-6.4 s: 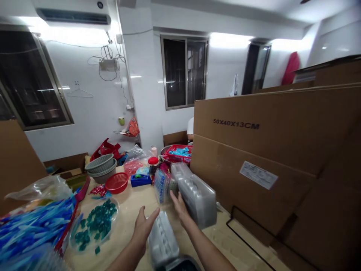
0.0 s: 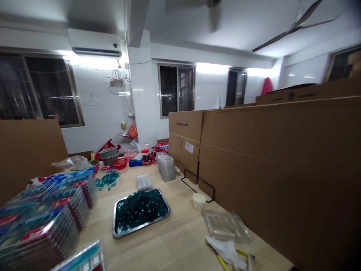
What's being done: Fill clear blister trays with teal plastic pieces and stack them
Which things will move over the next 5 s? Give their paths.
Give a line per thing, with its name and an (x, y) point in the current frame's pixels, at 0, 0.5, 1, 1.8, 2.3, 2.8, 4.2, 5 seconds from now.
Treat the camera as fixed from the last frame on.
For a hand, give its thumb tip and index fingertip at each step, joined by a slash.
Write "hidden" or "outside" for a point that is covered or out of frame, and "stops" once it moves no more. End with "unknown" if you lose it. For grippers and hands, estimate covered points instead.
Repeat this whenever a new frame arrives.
clear plastic blister tray: hidden hidden hidden outside (145, 269) (149, 258) outside outside
small teal plastic piece: hidden hidden hidden hidden hidden (151, 212) (133, 265) (137, 270)

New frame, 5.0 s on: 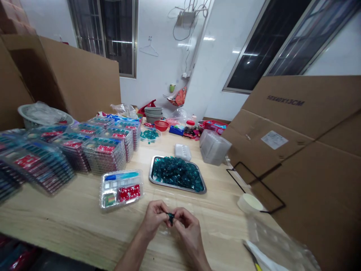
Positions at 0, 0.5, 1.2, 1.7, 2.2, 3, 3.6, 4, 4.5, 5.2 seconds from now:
small teal plastic piece: (171, 217) (172, 217) (173, 226) (175, 216) (171, 217) (168, 196) stops
small teal plastic piece: (169, 217) (170, 217) (171, 226) (165, 216) (164, 214) (160, 206) (167, 207) (168, 210) (166, 201) (165, 201)
left hand: (169, 217)/(167, 214) (171, 218)/(168, 213) (168, 225)/(172, 222) (167, 214)/(169, 215) (175, 219)/(169, 216) (151, 190)/(161, 190) (168, 207)/(166, 202) (170, 212)/(167, 203) (162, 199)/(162, 199) (162, 197)/(162, 198)
right hand: (172, 218)/(176, 221) (170, 219)/(174, 218) (178, 228)/(174, 227) (178, 216)/(178, 210) (172, 213)/(172, 213) (167, 197)/(163, 194) (168, 205)/(168, 205) (169, 205)/(170, 207) (168, 204)/(165, 206) (179, 193)/(175, 190)

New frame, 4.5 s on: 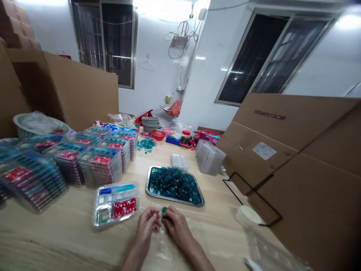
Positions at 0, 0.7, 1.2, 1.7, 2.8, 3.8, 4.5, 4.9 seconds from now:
small teal plastic piece: hidden (172, 203) (164, 225) stops
small teal plastic piece: hidden hidden hidden hidden (165, 198) (167, 219) (168, 224) (169, 226)
left hand: (159, 213)/(159, 213) (159, 212)/(160, 213) (157, 210)/(158, 213) (156, 209)/(157, 213) (160, 211)/(159, 213) (168, 220)/(167, 225) (169, 224)/(166, 228) (169, 229)/(168, 232)
right hand: (166, 219)/(162, 222) (177, 207)/(172, 203) (170, 228)/(164, 229) (167, 224)/(162, 228) (165, 196)/(164, 194) (167, 218)/(168, 218) (167, 222)/(167, 226) (170, 227)/(168, 236)

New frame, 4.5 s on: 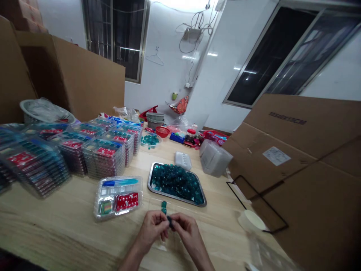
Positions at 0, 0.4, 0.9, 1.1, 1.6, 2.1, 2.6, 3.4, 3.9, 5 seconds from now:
small teal plastic piece: (170, 221) (171, 223) (170, 222) (169, 222) (168, 220) (166, 220) (164, 223) (164, 221) (163, 232) (163, 232)
left hand: (171, 221)/(168, 224) (170, 225)/(169, 228) (169, 228)/(168, 226) (166, 228)/(165, 227) (169, 225)/(165, 219) (169, 222)/(164, 219) (170, 224)/(165, 220) (159, 206)/(161, 213) (162, 208)/(162, 219) (161, 212)/(161, 217)
right hand: (169, 219)/(169, 222) (171, 224)/(169, 232) (175, 227)/(168, 229) (174, 225)/(169, 227) (172, 225)/(168, 227) (173, 223)/(168, 226) (169, 226)/(167, 226) (170, 220)/(167, 219) (169, 218)/(166, 222) (165, 245)/(163, 247)

